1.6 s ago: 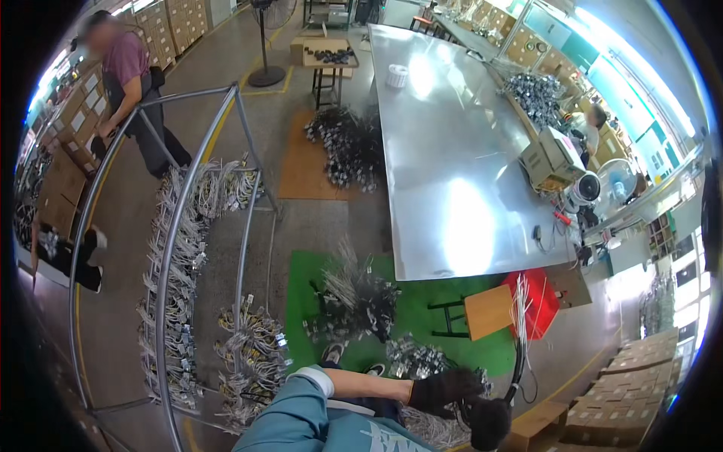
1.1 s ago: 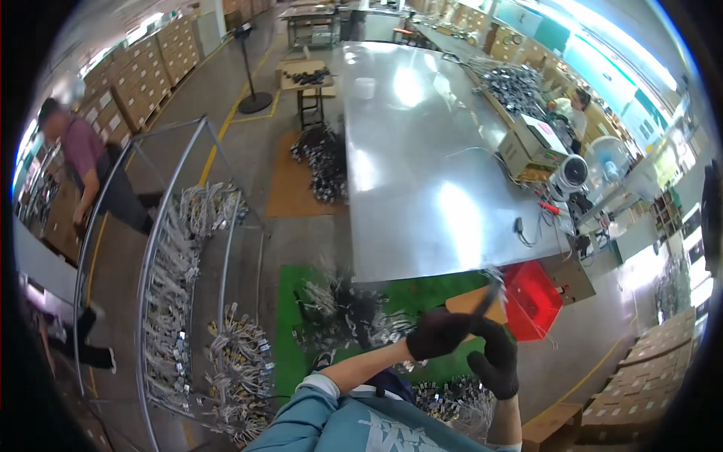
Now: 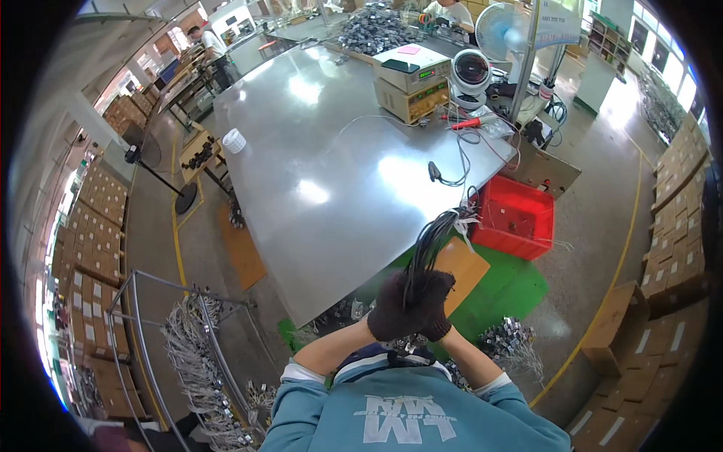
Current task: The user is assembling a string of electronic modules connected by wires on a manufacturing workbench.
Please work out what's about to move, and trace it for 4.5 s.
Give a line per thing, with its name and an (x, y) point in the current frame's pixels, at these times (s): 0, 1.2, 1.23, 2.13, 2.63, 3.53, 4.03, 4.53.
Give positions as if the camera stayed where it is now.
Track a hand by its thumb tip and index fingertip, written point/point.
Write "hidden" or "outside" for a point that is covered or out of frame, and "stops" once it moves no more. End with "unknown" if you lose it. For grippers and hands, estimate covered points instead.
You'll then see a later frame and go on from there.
bundle of black and white wires with metal modules: (423, 258) (337, 202) (335, 205) (335, 249) (335, 238) (340, 233) stops
left hand: (448, 284)/(452, 278) (294, 222)/(315, 240) (293, 228)/(315, 245) (307, 273)/(305, 271) (303, 267)/(292, 268) (296, 256)/(290, 256) stops
right hand: (392, 302)/(393, 285) (353, 179)/(347, 178) (347, 180)/(342, 179) (360, 234)/(345, 229) (413, 209)/(419, 203) (381, 176)/(376, 174) stops

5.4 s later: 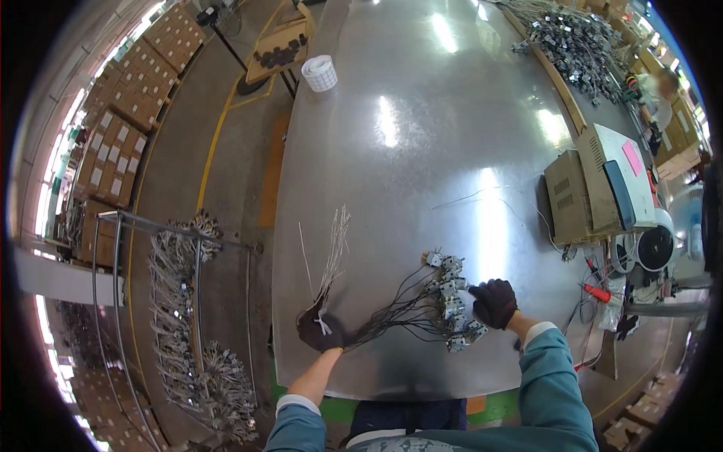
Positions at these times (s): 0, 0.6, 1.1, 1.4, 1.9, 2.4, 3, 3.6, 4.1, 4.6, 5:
bundle of black and white wires with metal modules: (386, 318) (334, 307) (320, 297) (318, 304) (314, 311) (342, 296) (366, 270) (384, 309) (410, 306) (437, 287) (433, 283)
left hand: (321, 312)/(317, 309) (289, 303)/(281, 308) (318, 324)/(301, 315) (304, 326)/(290, 324) (274, 314)/(272, 310) (296, 320)/(294, 317) (306, 305)/(302, 299) (313, 305)/(308, 300) (325, 287)/(320, 281) (349, 251)/(341, 243) (353, 250)/(341, 244)
right hand: (479, 304)/(476, 292) (469, 286)/(463, 275) (458, 281)/(455, 272) (459, 283)/(456, 274) (463, 288)/(459, 275) (460, 287)/(456, 275) (474, 281)/(471, 269) (478, 339)/(482, 303) (499, 343)/(501, 330) (465, 378)/(483, 358) (463, 369)/(476, 354)

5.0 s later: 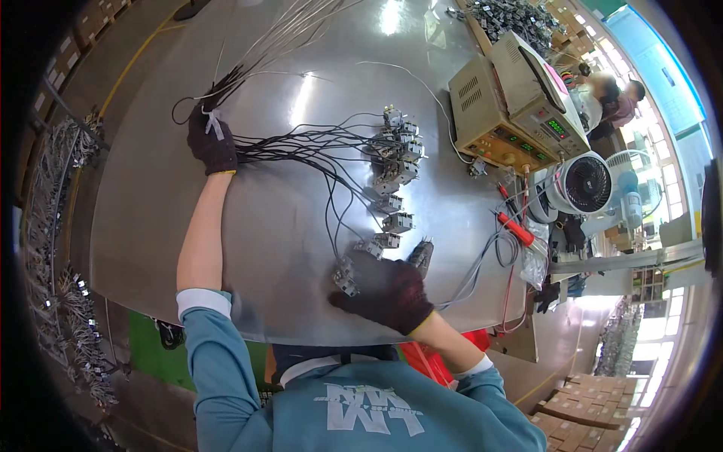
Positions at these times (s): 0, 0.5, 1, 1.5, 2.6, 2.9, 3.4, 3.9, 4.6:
bundle of black and white wires with metal modules: (299, 147) (299, 148) (286, 154) (290, 157) (288, 157) (287, 158) (285, 182) (281, 193) (279, 198)
left hand: (214, 111)/(204, 102) (212, 112)/(204, 103) (212, 110)/(205, 102) (212, 114)/(203, 100) (214, 118)/(205, 102) (213, 117)/(203, 104) (218, 106)/(222, 111) (214, 105)/(214, 97) (218, 110)/(214, 99)
right hand: (339, 293)/(360, 272) (390, 230)/(395, 207) (380, 255)/(370, 238) (350, 271)/(350, 263) (382, 199)/(406, 152) (374, 228)/(396, 185) (359, 269)/(379, 221) (350, 281)/(357, 249) (351, 301)/(346, 274)

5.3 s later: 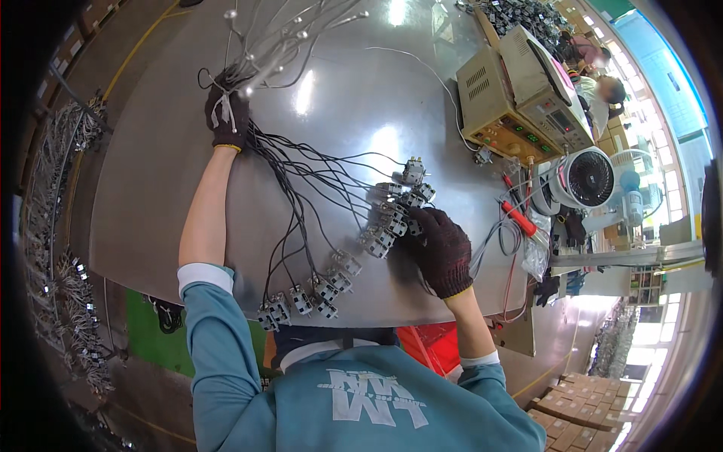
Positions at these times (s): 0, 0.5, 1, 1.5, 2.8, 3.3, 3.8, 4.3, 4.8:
bundle of black and white wires with metal modules: (296, 169) (293, 170) (289, 170) (292, 173) (296, 170) (255, 169) (294, 182) (298, 145) (310, 145)
left hand: (240, 92)/(240, 81) (241, 88)/(236, 78) (236, 93)/(235, 80) (238, 94)/(237, 84) (243, 92)/(241, 82) (216, 102)/(211, 95) (264, 202)/(268, 177) (347, 176)/(369, 163) (343, 183)/(366, 171)
right hand: (411, 238)/(416, 213) (436, 235)/(431, 212) (429, 141)/(420, 117) (433, 181)/(430, 143) (391, 193)/(386, 176) (367, 185)/(371, 145) (383, 195)/(380, 167) (407, 194)/(398, 172) (415, 196)/(415, 174)

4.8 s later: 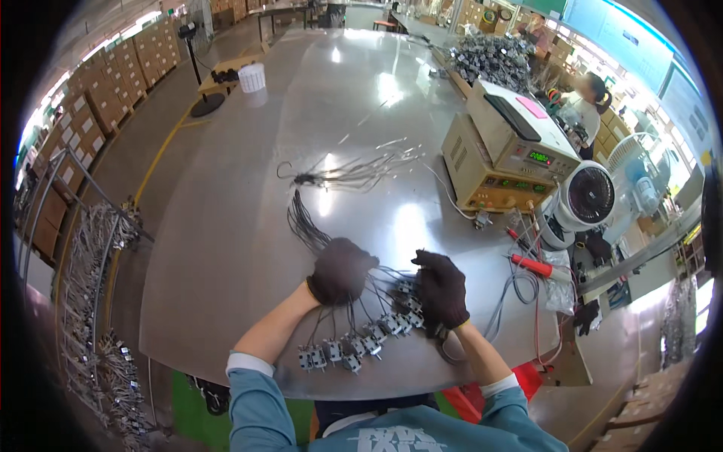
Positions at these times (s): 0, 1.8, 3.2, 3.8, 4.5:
bundle of black and white wires with metal modules: (325, 249) (323, 249) (329, 258) (335, 250) (344, 258)
black test clip with gray cable: hidden (429, 311) (422, 273) (441, 281) (440, 274)
left hand: (360, 275)/(376, 262) (403, 303)/(411, 281) (416, 312)/(425, 276) (398, 308)/(401, 280) (346, 246)/(347, 233)
right hand: (425, 272)/(420, 254) (437, 302)/(438, 299) (402, 288)/(406, 252) (413, 290)/(415, 276) (414, 278)/(425, 264)

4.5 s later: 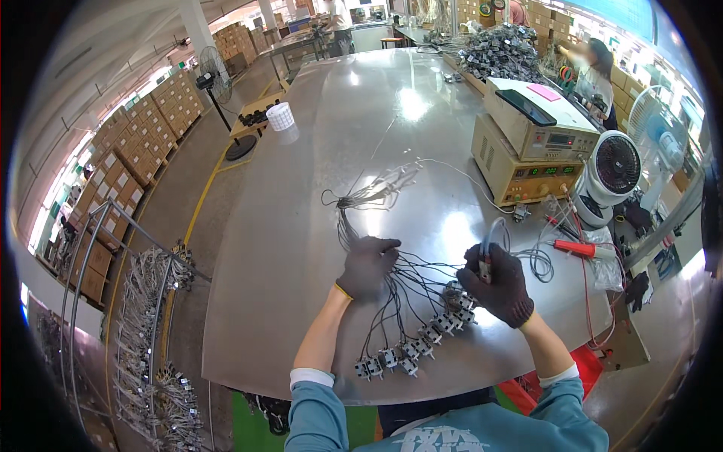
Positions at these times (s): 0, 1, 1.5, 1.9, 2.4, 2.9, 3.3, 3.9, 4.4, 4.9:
bundle of black and white wires with metal modules: (395, 269) (395, 275) (394, 276) (395, 275) (394, 272) (376, 262) stops
black test clip with gray cable: (483, 269) (462, 262) stops
left hand: (396, 257)/(395, 246) (388, 262)/(391, 255) (391, 261)/(388, 257) (392, 262)/(390, 258) (390, 263)/(393, 251) (440, 287)/(442, 270) stops

